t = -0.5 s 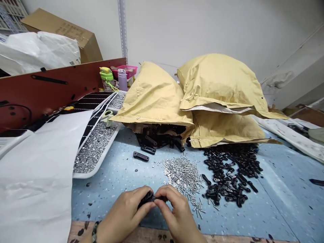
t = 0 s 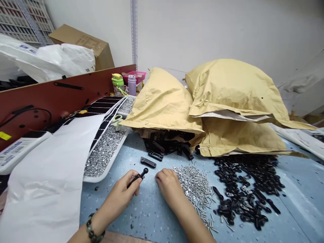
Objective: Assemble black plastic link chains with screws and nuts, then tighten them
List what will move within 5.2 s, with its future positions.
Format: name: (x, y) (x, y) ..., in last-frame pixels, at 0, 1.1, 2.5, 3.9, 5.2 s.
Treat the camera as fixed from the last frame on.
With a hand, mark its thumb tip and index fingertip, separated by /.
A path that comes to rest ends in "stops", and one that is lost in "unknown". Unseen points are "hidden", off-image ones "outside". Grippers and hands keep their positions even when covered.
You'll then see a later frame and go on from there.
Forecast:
black plastic link: (135, 179) (159, 185) (152, 194) stops
black plastic link: (148, 162) (148, 162) (160, 167) (162, 180) (154, 184)
black plastic link: (155, 156) (155, 156) (155, 156) (155, 156) (160, 163)
left hand: (141, 176)/(140, 182) (158, 184)/(162, 183) (163, 170)/(164, 171) (162, 178)/(169, 177) (165, 165)/(165, 161)
right hand: (160, 177)/(156, 178) (167, 186)/(163, 184) (200, 179)/(195, 175) (170, 186)/(165, 182) (214, 164)/(211, 162)

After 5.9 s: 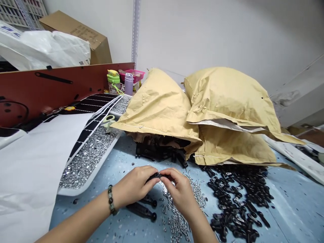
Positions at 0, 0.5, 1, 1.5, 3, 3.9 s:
black plastic link: (153, 177) (152, 175) (153, 188) (149, 189) stops
black plastic link: hidden hidden hidden (155, 158) (157, 165) (159, 176)
left hand: (158, 176)/(157, 179) (153, 176)/(157, 175) (151, 184)/(156, 189) (152, 159)/(151, 156) (162, 168)/(163, 167) (158, 178)/(161, 175)
right hand: (164, 176)/(161, 172) (161, 184)/(162, 176) (162, 175)/(160, 168) (160, 160)/(158, 154) (165, 164)/(164, 160) (165, 180)/(161, 175)

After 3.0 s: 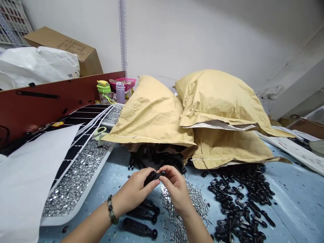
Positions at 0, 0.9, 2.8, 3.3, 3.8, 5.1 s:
black plastic link: (153, 177) (156, 188) hidden hidden hidden (141, 205)
black plastic link: hidden hidden (142, 177) (125, 188) (98, 207) (145, 187)
left hand: (158, 179)/(159, 178) (156, 190)/(159, 186) (160, 180)/(158, 177) unknown
right hand: (160, 175)/(160, 170) (163, 191)/(159, 186) (200, 170)/(201, 173) unknown

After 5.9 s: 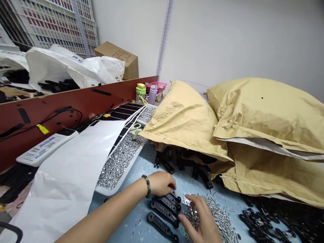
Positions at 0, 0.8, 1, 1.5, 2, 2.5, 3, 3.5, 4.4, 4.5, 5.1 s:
black plastic link: (174, 194) (181, 202) (181, 202) (181, 202) (181, 202) (181, 202) (171, 191) (168, 186) (167, 189) (167, 189) (167, 193)
left hand: (170, 192)/(175, 192) (220, 208)/(221, 212) (216, 201)/(222, 199) (187, 179)/(192, 180) (164, 196)/(168, 198) (169, 200)/(172, 209) (179, 205)/(186, 202) (211, 207)/(211, 208) (157, 183)/(160, 182) (156, 185)/(160, 184) (158, 187)/(162, 185)
right hand: (184, 211)/(186, 198) (231, 223)/(222, 217) (229, 221)/(221, 216) (202, 206)/(197, 205) (174, 196)/(169, 199) (219, 214)/(217, 210) (223, 217)/(222, 220) unknown

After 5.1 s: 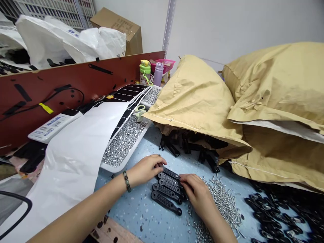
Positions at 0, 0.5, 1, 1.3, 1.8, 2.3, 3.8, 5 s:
left hand: (162, 168)/(166, 166) (164, 165)/(168, 166) (161, 166)/(166, 167) (193, 180)/(199, 181) (223, 196)/(222, 196) (228, 197)/(229, 201) (183, 213)/(189, 212) (163, 208)/(167, 210)
right hand: (183, 180)/(178, 181) (183, 182)/(177, 182) (187, 185)/(183, 182) (234, 200)/(232, 195) (230, 205)/(225, 205) (245, 232)/(298, 222) (220, 196)/(216, 194) (182, 194)/(177, 197)

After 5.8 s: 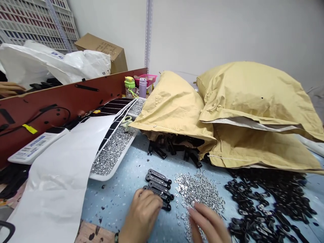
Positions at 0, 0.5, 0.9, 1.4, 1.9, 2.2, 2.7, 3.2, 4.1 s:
green electric screwdriver: hidden hidden hidden (215, 171) (206, 164) (201, 162) (194, 171) (205, 183) hidden
left hand: (158, 201)/(162, 208) (156, 203)/(161, 183) (157, 207)/(157, 169) (156, 205)/(161, 171) (158, 202)/(160, 171) (158, 201)/(161, 171) (160, 200)/(162, 173) stops

